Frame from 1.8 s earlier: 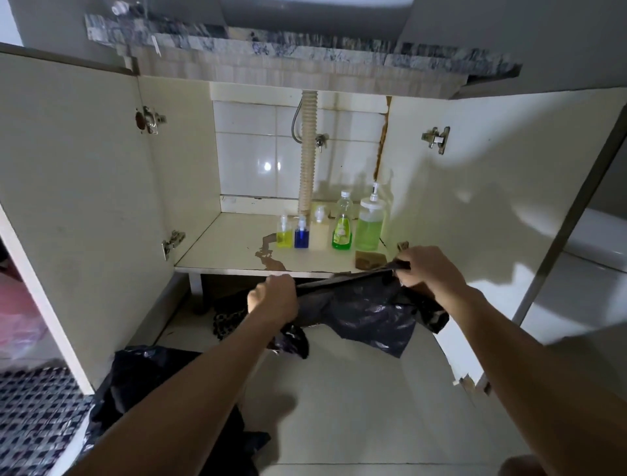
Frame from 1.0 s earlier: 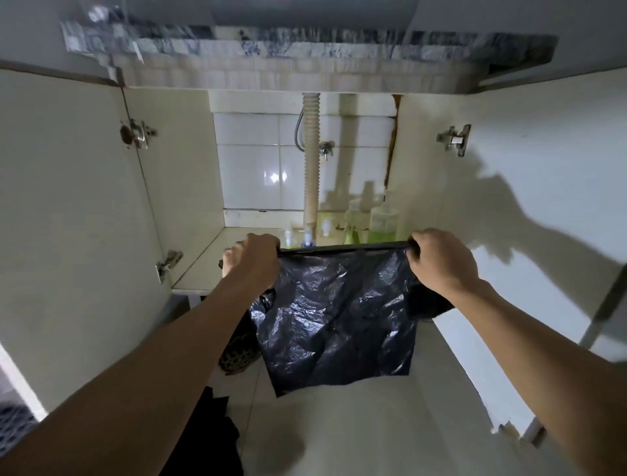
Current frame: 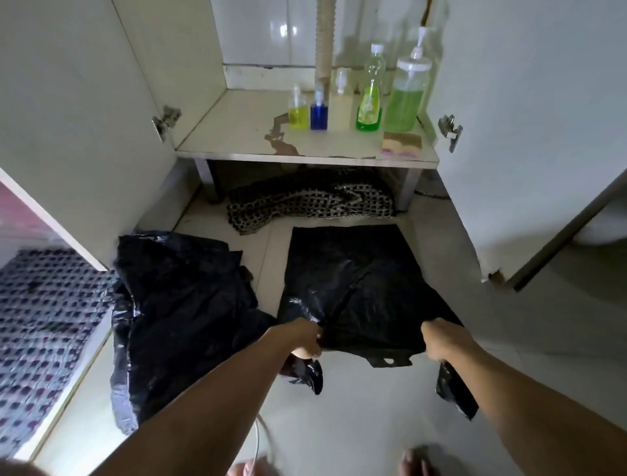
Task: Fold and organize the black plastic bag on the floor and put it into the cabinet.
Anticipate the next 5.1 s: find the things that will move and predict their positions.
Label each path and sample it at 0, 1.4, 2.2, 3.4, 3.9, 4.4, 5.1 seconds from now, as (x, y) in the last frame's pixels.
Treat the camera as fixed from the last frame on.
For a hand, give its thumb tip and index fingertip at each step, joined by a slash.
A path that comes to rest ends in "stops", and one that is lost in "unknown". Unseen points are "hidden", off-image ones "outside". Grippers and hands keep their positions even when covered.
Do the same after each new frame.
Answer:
black plastic bag: (358, 290) (357, 320) stops
black plastic bag: (181, 314) (126, 336) (316, 192) (420, 241) (388, 233) (343, 218) (281, 207)
left hand: (315, 349)/(317, 336) (126, 290)/(150, 268) (277, 167)/(232, 151) (330, 196)/(311, 151) (308, 170)/(316, 155) (282, 159)/(294, 149) (264, 149)/(248, 140)
right hand: (441, 344)/(434, 343) (175, 315)/(175, 319) (356, 120)/(331, 122) (458, 126)/(395, 120) (443, 175)/(417, 179) (371, 174)/(378, 167) (333, 180)/(330, 184)

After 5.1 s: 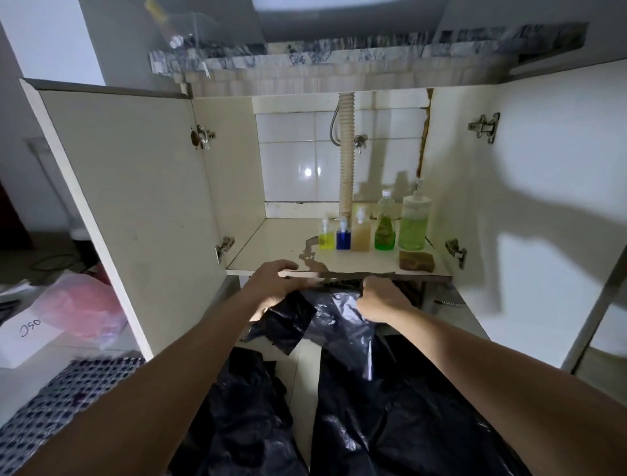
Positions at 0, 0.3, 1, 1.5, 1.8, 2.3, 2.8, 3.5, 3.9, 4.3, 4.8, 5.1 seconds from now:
black plastic bag: (328, 322) (362, 336) (394, 344) (407, 307) (395, 374) (396, 422) (392, 406) stops
black plastic bag: (240, 417) (240, 417) (240, 417) (240, 417) (240, 417) (240, 417) (240, 417) (215, 424) (206, 414) (198, 398) (214, 454) (196, 395)
left hand: (317, 278)/(302, 269) (318, 325)/(319, 289) (336, 269)/(340, 263) (337, 282)/(350, 283) (335, 412)/(337, 409) outside (290, 363)/(286, 348) (173, 475)/(166, 467) (180, 436)/(178, 433) (190, 341)/(188, 347) (195, 371)/(185, 366) (210, 333)/(205, 330)
right hand: (367, 299)/(365, 302) (381, 274)/(379, 274) (445, 268)/(440, 270) (485, 273)/(485, 282) (484, 391)/(469, 395) (487, 463)/(475, 470) (305, 375)/(298, 376) outside (209, 465)/(210, 473) (239, 342)/(241, 339) (235, 351)/(236, 354) (244, 299)/(237, 301)

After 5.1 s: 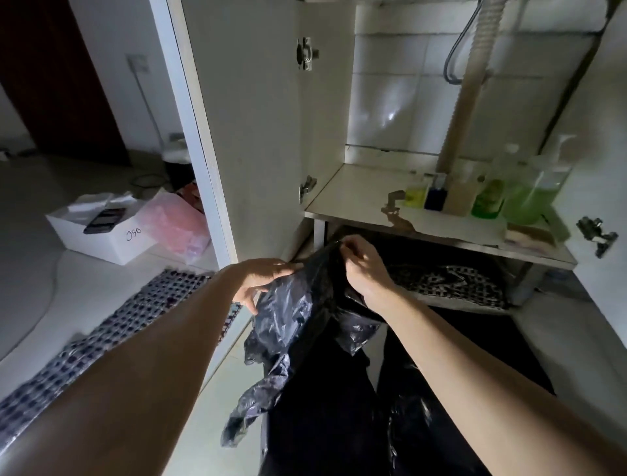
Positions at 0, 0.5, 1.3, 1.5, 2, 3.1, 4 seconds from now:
black plastic bag: (309, 339) (443, 221) (594, 298) (571, 308) (530, 303) (491, 276) (443, 266)
left hand: (301, 273)/(291, 269) (366, 275)/(356, 209) (496, 193)/(484, 197) (501, 195)/(490, 199) (432, 257)/(454, 225) (434, 154)/(458, 140) (460, 137)/(464, 136)
right hand: (341, 246)/(334, 246) (476, 163)/(457, 171) outside/(624, 195) (515, 255)/(556, 240) (615, 247)/(603, 233) (505, 267)/(502, 254) (454, 282)/(504, 263)

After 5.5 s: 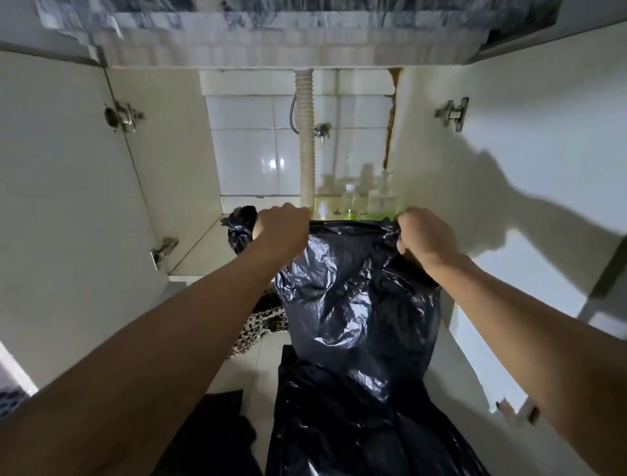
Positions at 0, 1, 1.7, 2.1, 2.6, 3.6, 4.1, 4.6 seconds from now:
black plastic bag: (358, 299) (352, 452) (304, 453) stops
black plastic bag: (211, 437) (211, 437) (211, 437) outside outside outside outside outside
left hand: (291, 229)/(299, 215) outside (158, 464)/(142, 445) outside (94, 475)/(114, 463) (88, 415)/(81, 432) (82, 376)/(83, 391) (72, 398)/(87, 385)
right hand: (413, 240)/(406, 249) outside/(427, 471) (211, 460)/(214, 432) outside outside (169, 381)/(174, 381) (102, 396)/(136, 376) (154, 354)/(153, 356)

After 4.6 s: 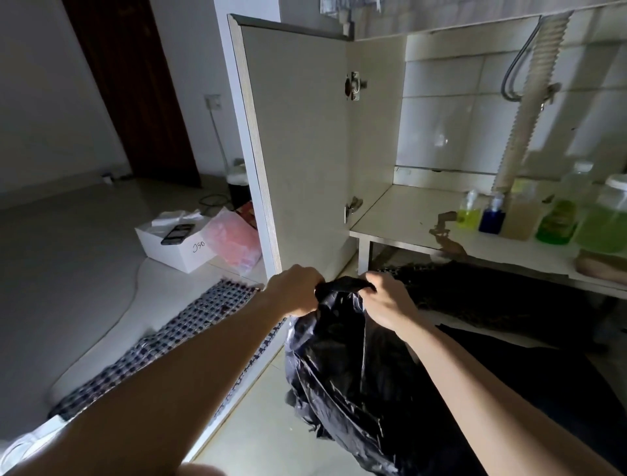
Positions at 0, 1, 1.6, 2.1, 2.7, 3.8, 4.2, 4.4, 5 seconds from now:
black plastic bag: (362, 378) (511, 263) outside outside (565, 360) (611, 352) (614, 372) (583, 346) (567, 367)
left hand: (313, 299)/(320, 294) (468, 203)/(412, 161) outside (505, 283)/(510, 282) (540, 268)/(547, 255) (509, 228)/(517, 232) (549, 283)/(547, 239) (506, 249)/(506, 245) (483, 388)/(495, 382)
right hand: (368, 288)/(363, 290) (578, 151)/(552, 160) outside outside outside outside outside outside outside

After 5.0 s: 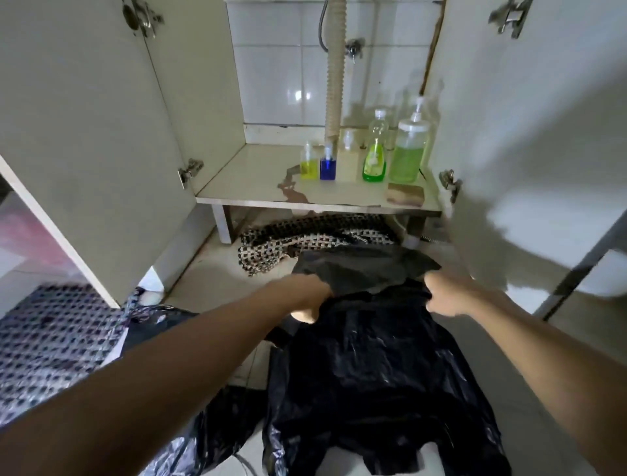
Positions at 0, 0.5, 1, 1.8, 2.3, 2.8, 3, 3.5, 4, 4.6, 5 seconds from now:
black plastic bag: (364, 275) (355, 350) (352, 326) stops
black plastic bag: (191, 402) (191, 402) (191, 402) (108, 393) (204, 182) (321, 186) (328, 198) (381, 243) (396, 270) (382, 209) (389, 225)
left hand: (311, 312)/(323, 304) (319, 424)/(314, 390) (223, 325)/(219, 316) (174, 304)/(170, 320) (228, 209)/(229, 184) (250, 188)/(265, 183) (299, 160)/(311, 161) (312, 204)/(315, 198) (360, 140)/(367, 129) (335, 180)/(310, 114) (337, 209)/(330, 197)
right hand: (434, 298)/(438, 294) (435, 406)/(419, 398) (249, 335)/(252, 322) (160, 330)/(166, 341) (289, 103)/(277, 114) (450, 154)/(435, 162) (425, 162)/(456, 165) (422, 172)/(414, 180) (380, 153)/(389, 159) (429, 95)/(413, 99) (426, 103)/(409, 115)

